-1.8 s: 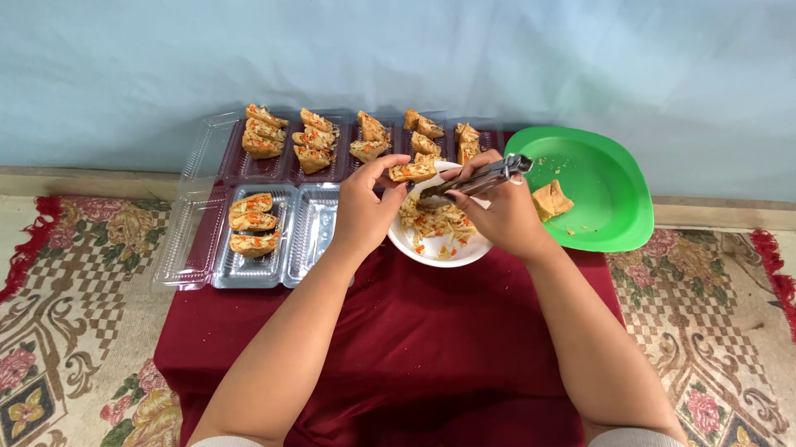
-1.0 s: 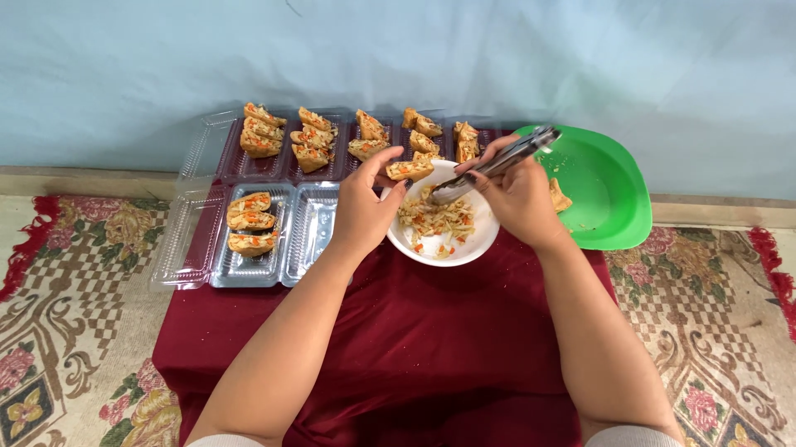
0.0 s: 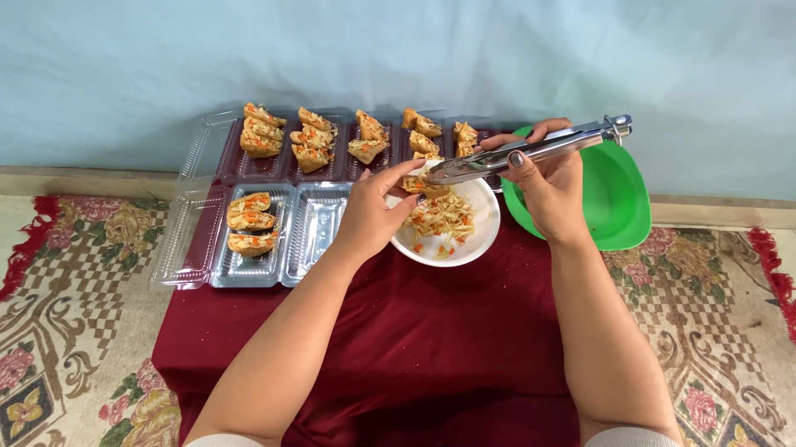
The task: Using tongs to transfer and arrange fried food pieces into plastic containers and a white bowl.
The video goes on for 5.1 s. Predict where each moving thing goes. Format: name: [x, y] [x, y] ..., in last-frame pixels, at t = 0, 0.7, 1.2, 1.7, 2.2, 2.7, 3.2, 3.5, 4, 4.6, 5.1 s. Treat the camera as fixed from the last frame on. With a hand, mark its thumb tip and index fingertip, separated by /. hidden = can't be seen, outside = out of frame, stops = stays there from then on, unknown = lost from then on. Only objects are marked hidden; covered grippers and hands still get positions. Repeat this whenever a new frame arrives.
metal tongs: [527, 151] [542, 148] [521, 153] [523, 153] [507, 154] [506, 154] [518, 150] [513, 152] [522, 150] [492, 167] [493, 170]
stuffed fried tofu piece: [425, 185] [416, 179] [424, 187] [428, 189] [427, 192] [427, 191] [424, 186] [418, 186] [413, 175] [411, 168] [408, 161]
left hand: [418, 200]/[424, 158] [407, 193]/[414, 158] [415, 199]/[422, 170] [416, 200]/[420, 161] [417, 204]/[426, 161] [416, 202]/[421, 160] [415, 200]/[419, 159] [413, 199]/[418, 159] [407, 192]/[411, 156] [403, 186]/[405, 152] [399, 180]/[391, 138]
right hand: [512, 148]/[533, 140] [524, 145]/[549, 134] [505, 150]/[527, 141] [511, 147]/[530, 141] [507, 146]/[519, 140] [505, 144]/[518, 138] [524, 140]/[535, 134] [513, 142]/[523, 135] [522, 141]/[538, 134] [463, 173]/[479, 162] [458, 180]/[476, 167]

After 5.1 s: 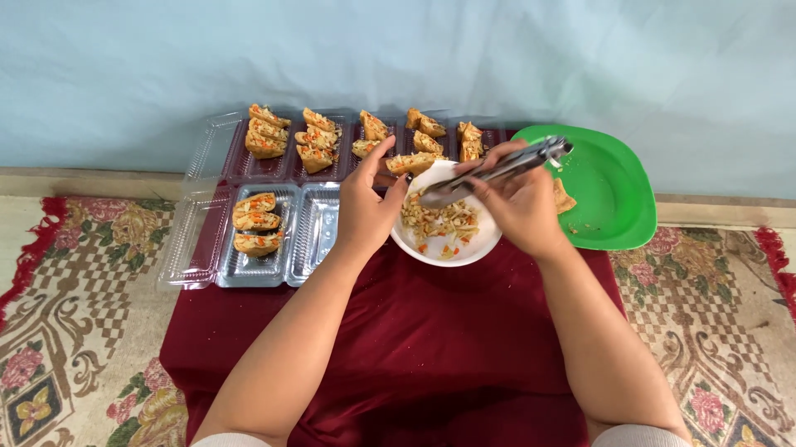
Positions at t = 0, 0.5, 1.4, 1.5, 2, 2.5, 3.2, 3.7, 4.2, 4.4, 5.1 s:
metal tongs: [495, 171] [498, 170] [483, 177] [499, 170] [479, 180] [484, 174] [545, 146] [528, 151] [525, 151] [533, 148] [533, 149]
stuffed fried tofu piece: [410, 163] [415, 169] [417, 171] [416, 169] [417, 170] [416, 167] [417, 176] [425, 184] stops
left hand: [401, 181]/[394, 140] [407, 186]/[407, 151] [408, 187]/[409, 154] [408, 186]/[408, 153] [409, 187]/[410, 153] [407, 183]/[405, 144] [406, 190]/[407, 146] [415, 199]/[418, 154] [419, 201]/[424, 158] [420, 200]/[423, 163] [420, 200]/[426, 172]
right hand: [461, 181]/[478, 168] [467, 179]/[484, 167] [451, 187]/[468, 178] [477, 173]/[494, 168] [452, 187]/[465, 178] [458, 181]/[473, 175] [537, 138]/[557, 134] [523, 145]/[542, 137] [519, 146]/[539, 138] [530, 143]/[549, 137] [534, 142]/[551, 136]

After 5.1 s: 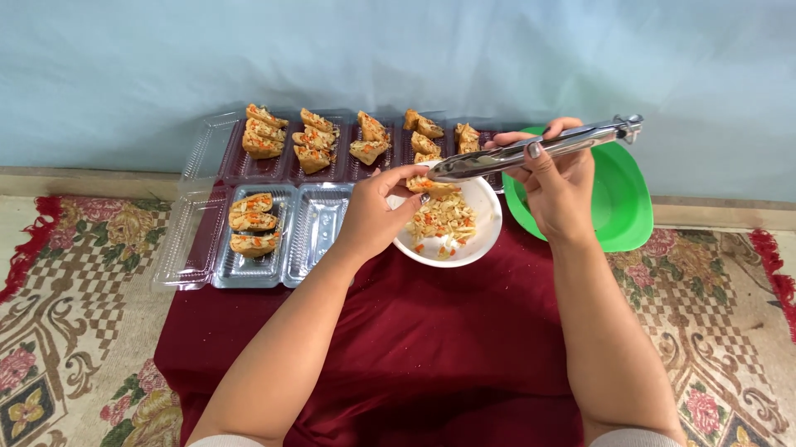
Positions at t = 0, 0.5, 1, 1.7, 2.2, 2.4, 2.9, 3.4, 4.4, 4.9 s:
metal tongs: [534, 149] [524, 154] [530, 152] [526, 152] [560, 142] [498, 168] [482, 176] [497, 173] [480, 179] [492, 171]
stuffed fried tofu piece: [430, 186] [431, 190] [432, 190] [432, 189] [413, 172] [407, 166] [414, 168] [411, 165] [418, 171] [412, 171]
left hand: [420, 200]/[427, 172] [420, 201]/[428, 172] [420, 202]/[428, 169] [423, 203]/[426, 166] [405, 189]/[408, 158] [398, 186]/[399, 152] [405, 187]/[409, 152] [403, 184]/[405, 150] [403, 185]/[408, 151] [402, 188]/[402, 148]
right hand: [535, 142]/[552, 136] [520, 145]/[538, 140] [524, 145]/[543, 138] [523, 145]/[541, 138] [553, 131]/[573, 128] [468, 173]/[487, 162] [456, 183]/[475, 173] [465, 176]/[485, 170] [449, 192]/[469, 176] [464, 177]/[481, 168]

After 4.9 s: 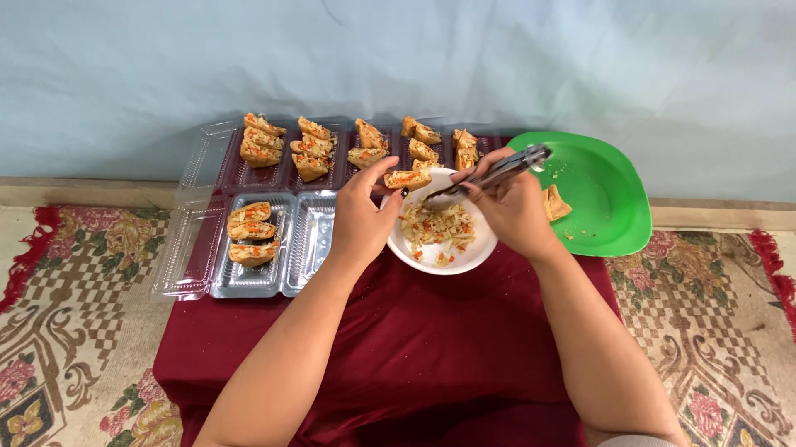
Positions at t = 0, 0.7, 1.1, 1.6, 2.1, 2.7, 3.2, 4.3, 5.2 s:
metal tongs: [488, 178] [529, 158] [517, 162] [523, 161] [534, 156] [522, 160] [530, 157] [504, 166] [503, 167]
stuffed fried tofu piece: [408, 179] [424, 194] stops
left hand: [398, 195]/[397, 156] [413, 207]/[415, 165] [419, 212]/[423, 172] [416, 210]/[424, 176] [415, 212]/[422, 174] [417, 210]/[423, 181] stops
right hand: [460, 184]/[477, 175] [519, 151]/[538, 145] [506, 157]/[525, 149] [515, 154]/[531, 147] [525, 150]/[545, 143] [516, 152]/[533, 147] [526, 150]/[544, 143] [505, 149]/[516, 149] [508, 149]/[519, 153]

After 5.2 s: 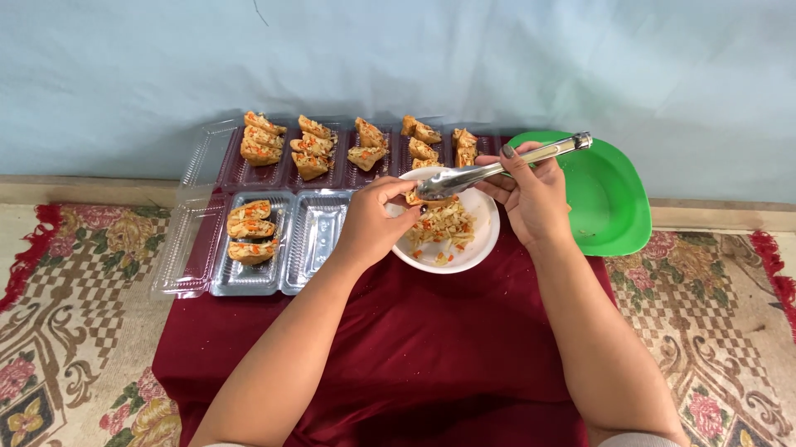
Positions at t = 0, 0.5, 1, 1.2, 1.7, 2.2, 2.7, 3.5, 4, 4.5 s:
metal tongs: [502, 166] [519, 158] [511, 162] [518, 160] [520, 160] [533, 156] [487, 187] [510, 168] [476, 187] [471, 194]
stuffed fried tofu piece: [427, 199] [428, 195] [427, 199] [428, 196] [426, 195] [422, 193] [408, 177] stops
left hand: [418, 212]/[419, 183] [418, 212]/[422, 178] [416, 214]/[414, 158] [415, 215]/[413, 162] [416, 212]/[414, 163] [411, 209]/[410, 163] [399, 194]/[404, 157] [401, 193]/[407, 163] stops
right hand: [507, 148]/[519, 152] [521, 141]/[536, 145] [507, 146]/[524, 148] [524, 142]/[534, 146] [521, 142]/[535, 145] [533, 139]/[548, 141] [459, 203]/[472, 186] [487, 170]/[508, 158] [455, 197]/[473, 181] [445, 205]/[461, 190]

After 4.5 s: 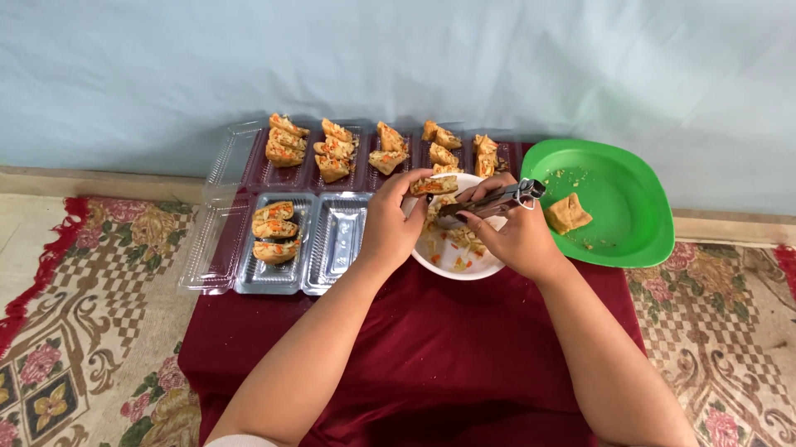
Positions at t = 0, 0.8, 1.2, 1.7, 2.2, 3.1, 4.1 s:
metal tongs: [491, 202] [491, 199] [527, 190] [484, 212] [542, 195] [523, 193] [557, 171]
right hand: [464, 212]/[481, 198] [463, 215]/[476, 197] [495, 215]/[503, 203] [462, 239]/[466, 218] [514, 217]/[519, 200] [490, 208]/[502, 193] [522, 177]/[549, 168]

